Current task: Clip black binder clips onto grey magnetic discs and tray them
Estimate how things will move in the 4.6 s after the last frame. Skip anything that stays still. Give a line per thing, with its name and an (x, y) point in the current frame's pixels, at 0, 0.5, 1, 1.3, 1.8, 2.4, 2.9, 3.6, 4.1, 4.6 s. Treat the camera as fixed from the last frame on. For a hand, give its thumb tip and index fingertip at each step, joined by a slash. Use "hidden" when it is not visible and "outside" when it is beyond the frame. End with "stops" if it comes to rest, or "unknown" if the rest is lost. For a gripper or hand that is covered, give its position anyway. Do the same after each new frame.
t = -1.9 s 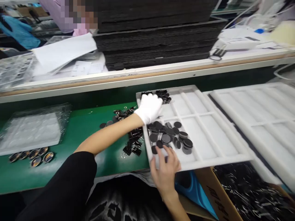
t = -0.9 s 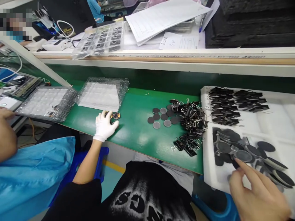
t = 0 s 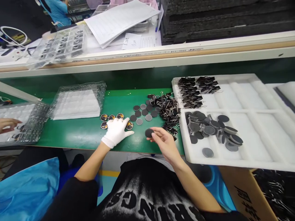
grey magnetic disc: (149, 133) (132, 129) (136, 130) (134, 130) (132, 130) (167, 148) (184, 139) (170, 133) (176, 128) (169, 129)
round black and gold part: (130, 125) (133, 126) (133, 128) (133, 130) (132, 131) (168, 148) (188, 140) (172, 134) (178, 129) (172, 129)
black binder clip: hidden hidden hidden hidden hidden hidden (158, 121) (159, 129) (159, 131) (161, 134)
left hand: (133, 130)/(128, 121) (133, 132)/(132, 121) (130, 126)/(132, 124) (133, 127)/(134, 121) (133, 138)/(130, 124) (160, 145)/(159, 131) (156, 121)/(154, 121) (159, 135)/(150, 137) (157, 136)/(147, 139) (159, 140)/(153, 147)
right hand: (151, 132)/(149, 129) (141, 131)/(133, 132) (136, 130)/(134, 128) (134, 134)/(133, 124) (135, 134)/(132, 128) (169, 145)/(165, 139) (186, 139)/(181, 132) (172, 134)/(167, 130) (177, 128)/(175, 124) (172, 128)/(169, 127)

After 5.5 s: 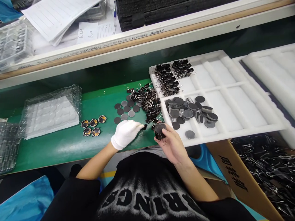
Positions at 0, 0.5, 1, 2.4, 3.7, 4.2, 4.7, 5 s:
grey magnetic disc: (160, 130) (146, 140) (151, 139) hidden hidden hidden hidden hidden
grey magnetic disc: hidden hidden hidden hidden (193, 118) (133, 127) (136, 127) (151, 138)
round black and gold part: (160, 131) (146, 141) (151, 141) hidden hidden hidden hidden hidden
round black and gold part: (102, 119) (102, 119) (102, 119) (102, 119) (102, 119) (107, 121) (134, 129) (151, 139)
black binder clip: (158, 135) (145, 145) (156, 138) hidden hidden hidden hidden hidden
black binder clip: (144, 127) (142, 133) (142, 142) hidden hidden hidden hidden hidden
left hand: (143, 125)/(139, 129) (137, 138)/(128, 142) (138, 146)/(131, 152) (189, 76)/(180, 75) (102, 128)/(95, 117) (115, 124)/(113, 113) (139, 129)/(140, 113) (144, 139)/(143, 119)
right hand: (161, 128)/(158, 124) (147, 142)/(143, 138) (150, 141)/(147, 140) (201, 115)/(205, 109) (192, 117)/(193, 110) (133, 128)/(133, 122) (140, 130)/(135, 120) (152, 135)/(151, 130)

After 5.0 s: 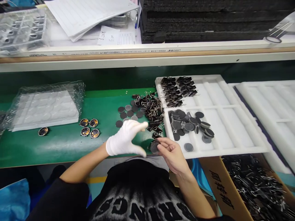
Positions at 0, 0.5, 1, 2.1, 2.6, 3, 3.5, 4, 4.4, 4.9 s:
grey magnetic disc: (155, 146) (170, 140) (149, 136) (148, 138) (148, 141) (147, 143) (176, 137) (173, 136) (150, 137) (151, 145)
round black and gold part: (155, 147) (171, 142) (149, 137) (148, 139) (148, 142) (147, 144) (176, 138) (174, 137) (151, 139) (152, 146)
black binder clip: hidden (156, 119) (145, 127) (138, 141) (140, 146) (141, 147) (180, 134) (181, 134) (155, 134) (157, 142)
black binder clip: hidden hidden hidden hidden hidden hidden hidden (148, 121) (145, 132) (146, 141)
left hand: (149, 146)/(149, 126) (158, 119)/(151, 121) (139, 125)/(136, 129) (132, 147)/(122, 152) (135, 153)/(123, 158) (136, 153)/(125, 161) (146, 132)/(143, 129) (146, 121)/(142, 123) (139, 126)/(135, 136) (142, 144)/(129, 148)
right hand: (157, 143)/(154, 138) (171, 143)/(169, 136) (147, 140)/(147, 132) (148, 141)/(144, 132) (148, 146)/(143, 139) (147, 148)/(141, 140) (175, 139)/(174, 129) (175, 135)/(173, 132) (149, 142)/(148, 133) (150, 150)/(152, 145)

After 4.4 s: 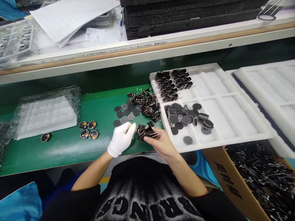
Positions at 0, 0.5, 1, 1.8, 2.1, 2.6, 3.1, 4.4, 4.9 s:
grey magnetic disc: (145, 134) (146, 142) (147, 130) (154, 134) (162, 132) hidden hidden hidden hidden
grey magnetic disc: hidden hidden hidden hidden hidden hidden hidden (124, 143) (117, 141)
round black and gold part: (145, 136) (146, 143) (147, 131) (154, 135) (162, 133) hidden hidden hidden hidden
round black and gold part: (94, 134) (94, 134) (94, 134) (94, 134) (94, 134) (94, 134) (94, 134) (97, 136) (104, 139)
black binder clip: (149, 130) (152, 138) (153, 125) (159, 134) (170, 131) (200, 84) (190, 87) hidden hidden
black binder clip: (141, 130) (142, 139) (142, 134) (147, 134) (156, 132) hidden hidden hidden hidden
left hand: (134, 124)/(131, 135) (139, 142)/(125, 146) (140, 139)/(129, 148) (144, 134)/(143, 138) (154, 135)/(154, 135) (191, 90)/(184, 86) (185, 87)/(177, 85) (102, 135)/(95, 130) (107, 142)/(102, 135)
right hand: (143, 139)/(143, 130) (145, 147)/(147, 142) (146, 129)/(148, 128) (163, 147)/(155, 126) (168, 137)/(164, 130) (198, 87)/(198, 82) (193, 89)/(195, 83) (126, 145)/(121, 143) (116, 140)/(115, 140)

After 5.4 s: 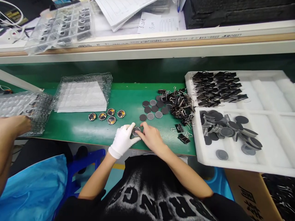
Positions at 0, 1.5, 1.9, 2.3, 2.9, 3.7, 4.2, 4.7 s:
grey magnetic disc: (136, 131) (187, 141) (187, 133) (183, 137) (181, 140) (229, 157) (196, 151) (181, 148)
round black and gold part: (136, 133) (189, 142) (189, 134) (184, 138) (182, 141) (231, 159) (198, 153) (182, 149)
black binder clip: hidden (176, 133) (172, 134) (171, 142) (174, 144) (227, 163) (201, 151) (188, 148)
black binder clip: hidden hidden hidden hidden hidden (187, 137) (193, 141) (171, 142)
left hand: (138, 136)/(134, 124) (165, 136)/(160, 139) (169, 140)/(159, 141) (168, 149)/(157, 151) (171, 151)/(160, 155) (190, 141)/(185, 132) (181, 138)/(181, 141) (165, 146)/(156, 146)
right hand: (138, 131)/(139, 128) (186, 141)/(183, 138) (188, 132)/(184, 129) (182, 138)/(178, 135) (180, 142)/(175, 139) (232, 155)/(223, 152) (194, 151)/(191, 145) (179, 150)/(176, 145)

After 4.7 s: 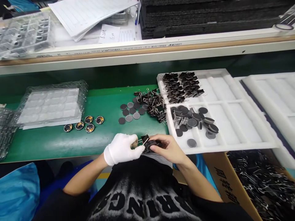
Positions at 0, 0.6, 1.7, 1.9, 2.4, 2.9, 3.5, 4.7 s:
grey magnetic disc: (152, 145) (158, 141) (160, 138) (166, 133) (190, 128) hidden hidden hidden
grey magnetic disc: hidden hidden hidden hidden hidden hidden (208, 123) (128, 126)
round black and gold part: (152, 146) (158, 142) (159, 139) (166, 134) (190, 130) hidden hidden hidden
round black and gold part: (100, 120) (100, 120) (100, 120) (100, 120) (100, 120) (100, 120) (100, 120) (111, 121)
black binder clip: (157, 144) (166, 138) (171, 134) (172, 133) (199, 129) hidden hidden hidden
black binder clip: (145, 141) (147, 147) (154, 138) (159, 132) (183, 127) hidden hidden hidden
left hand: (140, 146)/(132, 148) (141, 149)/(130, 152) (149, 133)/(147, 149) (160, 135)/(152, 142) (187, 131)/(181, 126) (197, 98)/(190, 96) (196, 107)/(193, 96) (113, 128)/(110, 114)
right hand: (150, 147)/(148, 143) (156, 144)/(154, 142) (164, 141)/(158, 139) (167, 142)/(172, 128) (194, 130)/(195, 124) (210, 122)/(213, 117) (207, 123)/(206, 118) (130, 129)/(127, 125)

